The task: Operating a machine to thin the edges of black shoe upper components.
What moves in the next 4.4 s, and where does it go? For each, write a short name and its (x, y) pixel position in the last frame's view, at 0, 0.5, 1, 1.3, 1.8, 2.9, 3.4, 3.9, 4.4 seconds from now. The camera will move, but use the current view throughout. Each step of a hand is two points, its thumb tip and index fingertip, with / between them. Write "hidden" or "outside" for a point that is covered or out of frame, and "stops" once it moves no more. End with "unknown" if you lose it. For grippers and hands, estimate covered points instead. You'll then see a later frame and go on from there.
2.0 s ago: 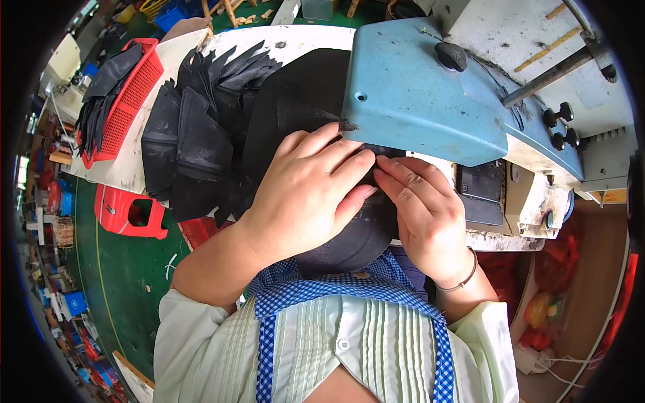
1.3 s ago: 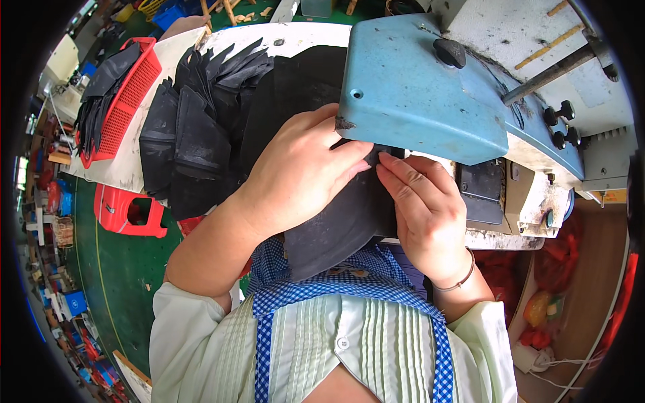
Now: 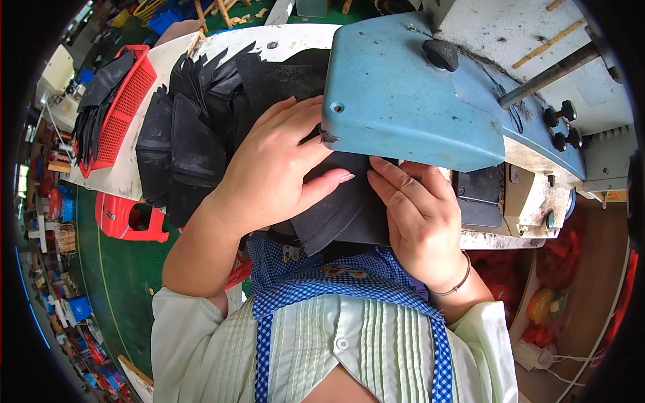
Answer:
black shoe upper piece: (307, 151) (301, 140) (285, 119) (281, 107) (268, 98) (215, 303) (329, 229) (352, 251) (352, 251)
black shoe upper piece: (195, 164) (195, 164) (195, 164) (195, 164) (195, 164) (195, 164) (203, 156) (194, 151) (290, 223)
left hand: (339, 178)/(340, 139) (334, 180)/(339, 143) (339, 159)/(338, 125) (341, 146)/(330, 103) (317, 114)/(309, 69) (153, 195)/(139, 173) (209, 155)/(184, 150) (176, 121)/(166, 126) (258, 186)/(264, 142)
right hand: (392, 203)/(377, 173) (392, 201)/(378, 172) (386, 214)/(377, 178) (391, 204)/(376, 180) (389, 189)/(375, 166) (283, 281)/(270, 275) (393, 204)/(397, 195) (367, 250)/(354, 243) (359, 241)/(338, 209)

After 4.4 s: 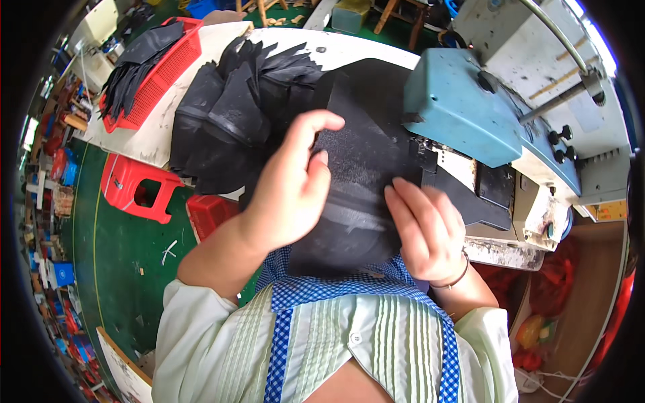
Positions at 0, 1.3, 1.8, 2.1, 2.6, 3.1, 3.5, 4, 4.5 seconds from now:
black shoe upper piece: (348, 196) (377, 176) (373, 165) (369, 162) (368, 149) (367, 140) (361, 121) (348, 103) (337, 91)
left hand: (323, 160)/(341, 121) (394, 168)/(402, 146) (397, 176)/(400, 147) (398, 175)/(399, 140) (397, 164)/(404, 141) (381, 167)/(397, 138) (385, 163)/(390, 129) (385, 143)/(386, 107) (377, 113)/(371, 76)
right hand: (401, 224)/(393, 190) (427, 212)/(424, 171) (423, 211)/(420, 171) (430, 199)/(422, 166) (428, 198)/(422, 168) (428, 198)/(421, 170) (428, 199)/(421, 175) (423, 206)/(422, 175) (430, 191)/(424, 170)

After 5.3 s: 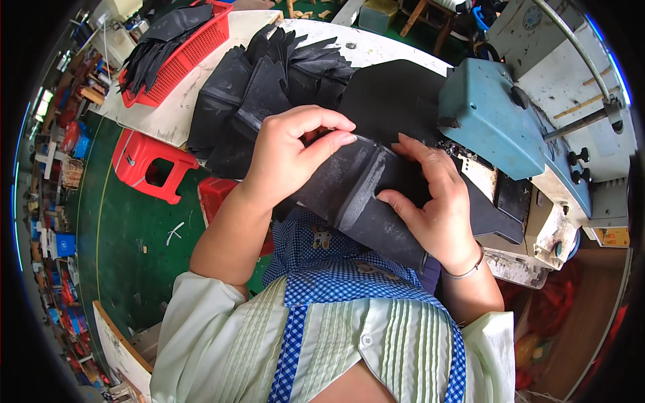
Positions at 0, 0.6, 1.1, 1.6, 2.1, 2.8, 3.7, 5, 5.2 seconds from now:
black shoe upper piece: (358, 191) (332, 225) (368, 222) (390, 238) stops
black shoe upper piece: (257, 116) (257, 116) (257, 116) (265, 121) (346, 162) (392, 186) (396, 175) (392, 149) (391, 145)
left hand: (343, 140)/(346, 130) (300, 170)/(293, 168) (235, 115)/(223, 112) (253, 111)/(235, 105) (294, 124)/(288, 113) (411, 195)/(430, 169) (417, 174)/(429, 153) (411, 153)/(420, 139) (414, 156)/(425, 140)
right hand: (388, 196)/(402, 140) (356, 219)/(364, 205) (404, 199)/(405, 188) (408, 244)/(414, 226) (410, 220)/(421, 224) (443, 221)/(443, 183) (443, 222)/(446, 179) (444, 205)/(442, 173) (444, 205)/(442, 173)

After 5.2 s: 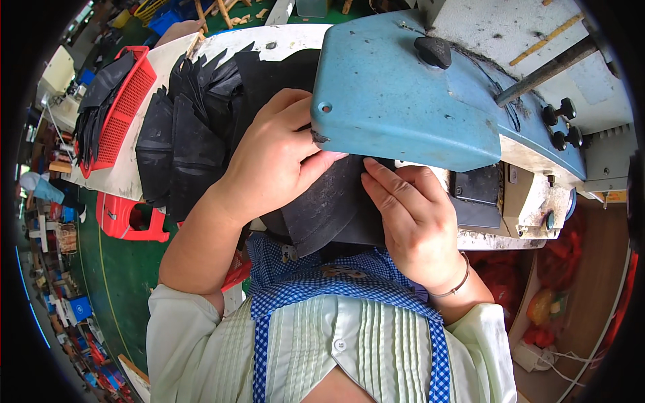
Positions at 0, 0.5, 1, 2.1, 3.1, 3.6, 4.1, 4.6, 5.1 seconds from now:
black shoe upper piece: (307, 156) (301, 150) (289, 135) (264, 169) (170, 297) (313, 234) (352, 254) stops
black shoe upper piece: (195, 161) (195, 161) (195, 161) (195, 161) (195, 161) (195, 161) (205, 149) (203, 138) (199, 226)
left hand: (336, 161)/(342, 140) (319, 186)/(334, 149) (331, 188)/(329, 134) (327, 196)/(307, 136) (154, 195)/(161, 189) (211, 151)/(188, 141) (209, 134)/(192, 128) (210, 128)/(193, 119) (153, 140)/(126, 116)
right hand: (387, 207)/(371, 174) (386, 206)/(371, 175) (382, 221)/(373, 179) (388, 192)/(384, 169) (265, 261)/(251, 251) (367, 201)/(368, 185) (361, 240)/(351, 229) (354, 245)/(343, 238) (337, 232)/(321, 302)

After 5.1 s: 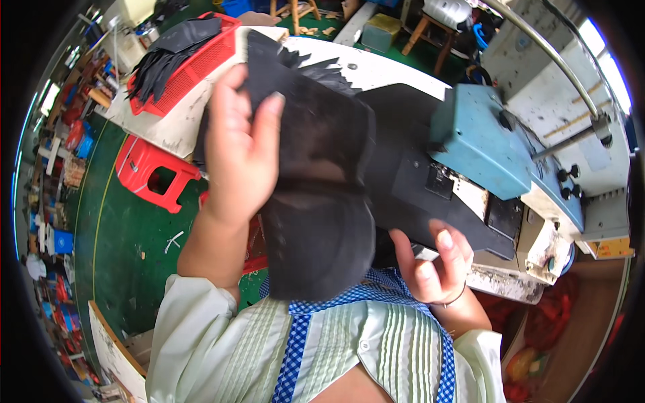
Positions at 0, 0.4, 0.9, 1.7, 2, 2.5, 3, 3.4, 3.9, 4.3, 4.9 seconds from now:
black shoe upper piece: (312, 183) (380, 208) (398, 196) (403, 193) (403, 188) (401, 180) (399, 172) (398, 164) (397, 151) (387, 129) (371, 114)
left hand: (272, 100)/(251, 66) (351, 139)/(340, 111) (397, 214)/(420, 184) (407, 192)/(418, 173) (412, 189)/(422, 175) (412, 196)/(419, 168) (411, 177)/(418, 158) (404, 183)/(416, 165) (397, 188)/(411, 160) (406, 177)/(410, 149) (400, 148)/(410, 117)
right hand: (401, 230)/(408, 266) (413, 241)/(414, 219) (430, 235)/(429, 203) (433, 233)/(435, 198) (433, 231)/(434, 195) (430, 228)/(433, 192) (430, 230)/(433, 194) (431, 230)/(433, 194) (430, 228)/(432, 195) (431, 229)/(430, 199) (439, 208)/(436, 182)

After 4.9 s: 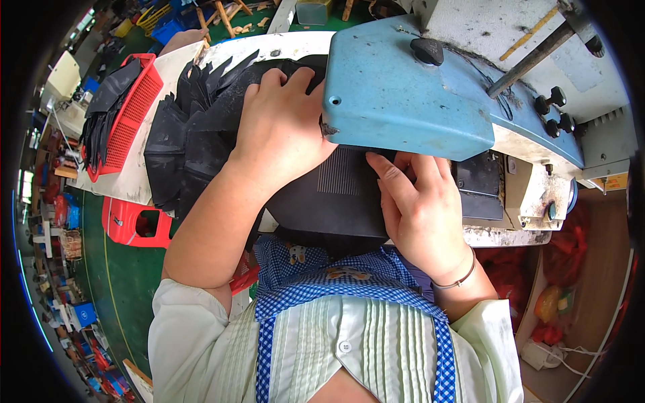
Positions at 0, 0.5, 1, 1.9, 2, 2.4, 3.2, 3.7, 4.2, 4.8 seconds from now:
black shoe upper piece: (277, 106) (291, 190) (283, 217) (331, 230) (333, 231) (315, 241) stops
black shoe upper piece: (204, 166) (204, 166) (204, 166) (207, 166) (207, 165) (190, 165) (327, 194) (332, 192) (327, 180) (315, 167)
left hand: (329, 128)/(327, 90) (324, 213)/(321, 171) (263, 168)/(265, 151) (201, 173)/(185, 173) (209, 176)/(187, 172) (194, 177)/(172, 157) (348, 209)/(355, 168) (349, 194)/(359, 155) (347, 172)/(356, 152) (351, 174)/(352, 140)
right hand: (391, 185)/(374, 158) (389, 195)/(388, 177) (315, 219)/(302, 161) (363, 203)/(363, 194) (373, 208)/(374, 200) (363, 252)/(351, 250) (387, 217)/(373, 183) (388, 212)/(374, 176) (389, 216)/(377, 175) (389, 215)/(378, 171)

